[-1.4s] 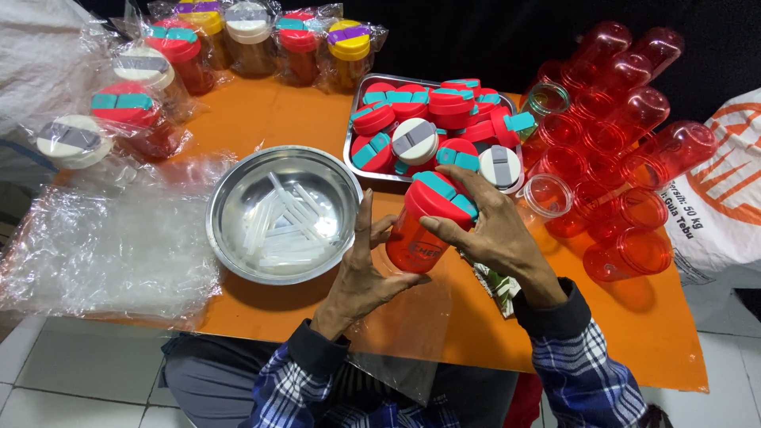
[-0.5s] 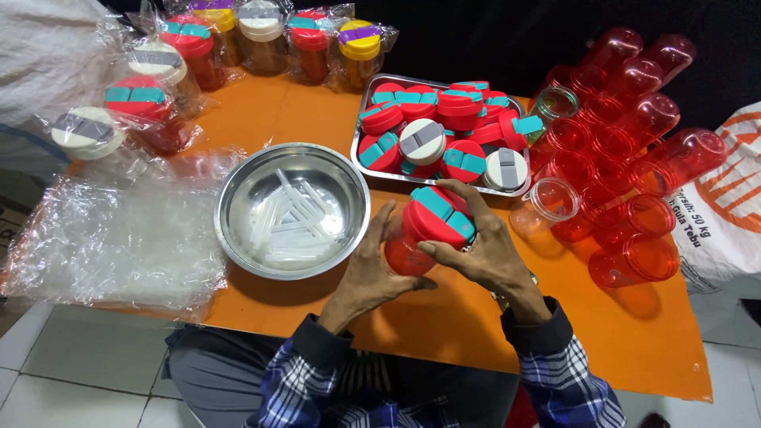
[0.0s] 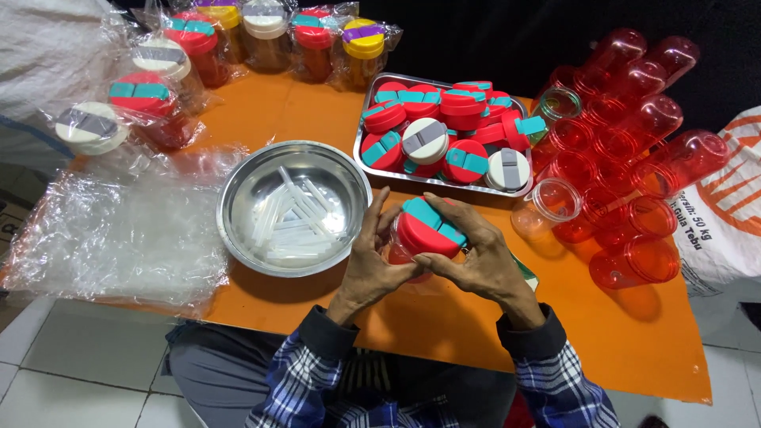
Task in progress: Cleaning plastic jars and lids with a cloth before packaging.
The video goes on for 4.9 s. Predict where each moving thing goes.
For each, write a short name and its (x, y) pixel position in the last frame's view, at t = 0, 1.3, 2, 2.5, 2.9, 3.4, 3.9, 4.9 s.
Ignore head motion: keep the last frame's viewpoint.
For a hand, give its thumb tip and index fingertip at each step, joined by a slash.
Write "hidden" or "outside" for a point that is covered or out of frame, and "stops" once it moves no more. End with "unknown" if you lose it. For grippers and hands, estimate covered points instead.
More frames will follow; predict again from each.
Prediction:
red jar with red and teal lid: (423, 237) (420, 268) (414, 253) stops
clear plastic bag: (407, 304) (414, 292) (405, 279) (404, 280) (405, 281) (405, 280) (406, 280) (413, 277)
left hand: (435, 266)/(388, 187) (426, 291)/(407, 226) (425, 288)/(395, 219) (418, 301)/(396, 220) (390, 241)/(391, 234) (388, 242)/(388, 244) (384, 234)/(385, 237) (424, 286)/(421, 254)
right hand: (418, 258)/(426, 195) (436, 242)/(426, 242) (404, 267)/(428, 227) (417, 276)/(414, 230) (406, 276)/(420, 231) (401, 279)/(417, 235) (410, 278)/(413, 241) (434, 235)/(432, 251)

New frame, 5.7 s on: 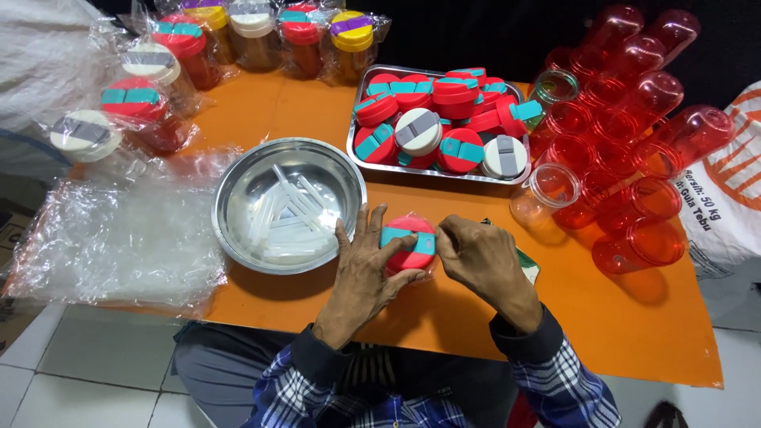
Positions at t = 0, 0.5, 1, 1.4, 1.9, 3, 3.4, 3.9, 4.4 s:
red jar with red and teal lid: (408, 247) (409, 246) (404, 249) (411, 254) (410, 254) (404, 262) (404, 266) stops
clear plastic bag: (411, 267) (408, 266) (404, 268) (410, 272) (409, 272) (403, 277) (402, 282) stops
left hand: (424, 273)/(414, 237) (377, 235)/(393, 224) (373, 269)/(407, 238) (397, 278)/(410, 241) (370, 260)/(383, 250) (388, 300)/(406, 251) (395, 287)/(406, 258) (354, 268)/(369, 272) (399, 247)/(402, 216)
right hand: (442, 230)/(443, 238) (451, 238)/(448, 214) (441, 267)/(430, 257) (438, 269)/(434, 269) (439, 271)/(434, 274) (444, 282)/(426, 286) (419, 293)/(420, 295) (418, 300)/(425, 289) (418, 294)/(422, 297)

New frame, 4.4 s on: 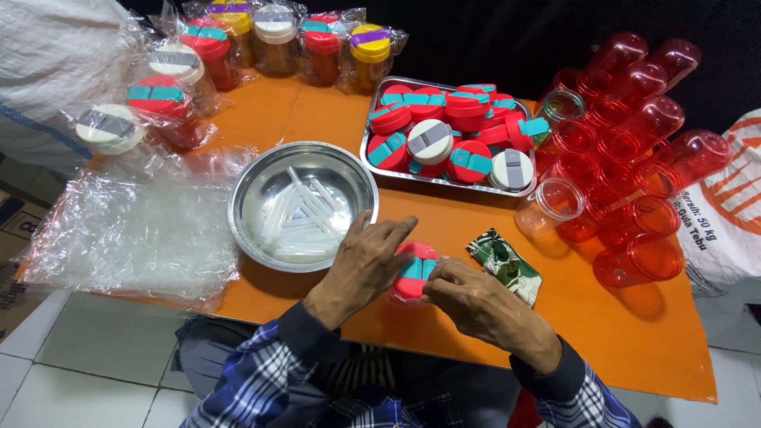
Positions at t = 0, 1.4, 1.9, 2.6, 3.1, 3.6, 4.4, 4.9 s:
clear plastic bag: (410, 285) (421, 282) (416, 281) (415, 264) (415, 263) (417, 261) (412, 267) (412, 267)
left hand: (409, 250)/(413, 220) (416, 252)/(407, 246) (388, 261)/(380, 261) (381, 239)/(385, 235) (376, 263)/(373, 261) (397, 303)/(381, 201) (397, 269)/(397, 265) (384, 288)/(399, 277)
right hand: (428, 295)/(431, 299) (456, 281)/(435, 270) (450, 290)/(446, 271) (470, 265)/(466, 260) (477, 267)/(464, 260) (468, 301)/(489, 206) (446, 272)/(431, 272) (447, 275)/(437, 274)

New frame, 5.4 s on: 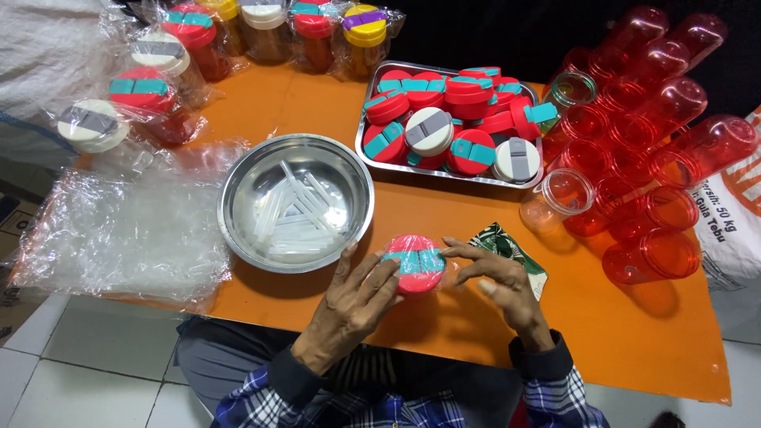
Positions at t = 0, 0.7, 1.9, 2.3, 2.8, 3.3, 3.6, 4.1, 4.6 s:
left hand: (404, 291)/(397, 275) (388, 299)/(395, 245) (376, 261)/(371, 224) (407, 288)/(389, 231) (383, 255)/(394, 247) (376, 245)/(374, 241) (373, 246)/(369, 246) (375, 246)/(367, 244) (380, 253)/(389, 251)
right hand: (474, 282)/(452, 287) (407, 261)/(414, 229) (394, 317)/(396, 246) (416, 319)/(441, 214) (433, 263)/(427, 249) (439, 249)/(433, 247) (432, 245)/(432, 248) (441, 250)/(454, 241) (438, 248)/(446, 247)

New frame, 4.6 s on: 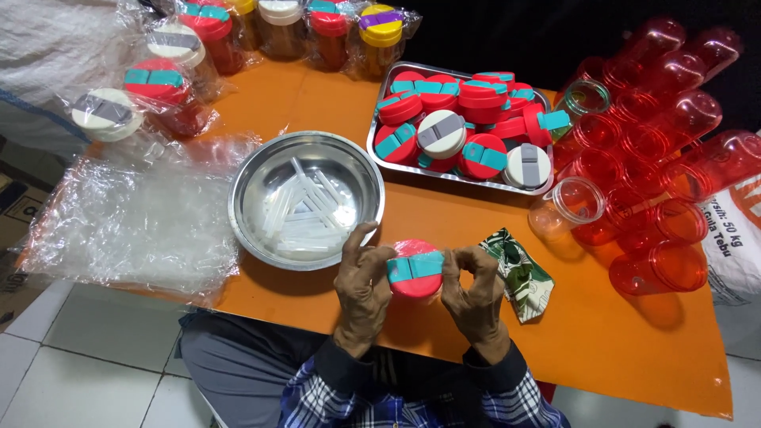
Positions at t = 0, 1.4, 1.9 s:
left hand: (392, 255)/(402, 253) (391, 275)/(382, 251) (426, 296)/(378, 248)
right hand: (449, 252)/(458, 251) (403, 307)/(434, 242) (416, 288)/(439, 250)

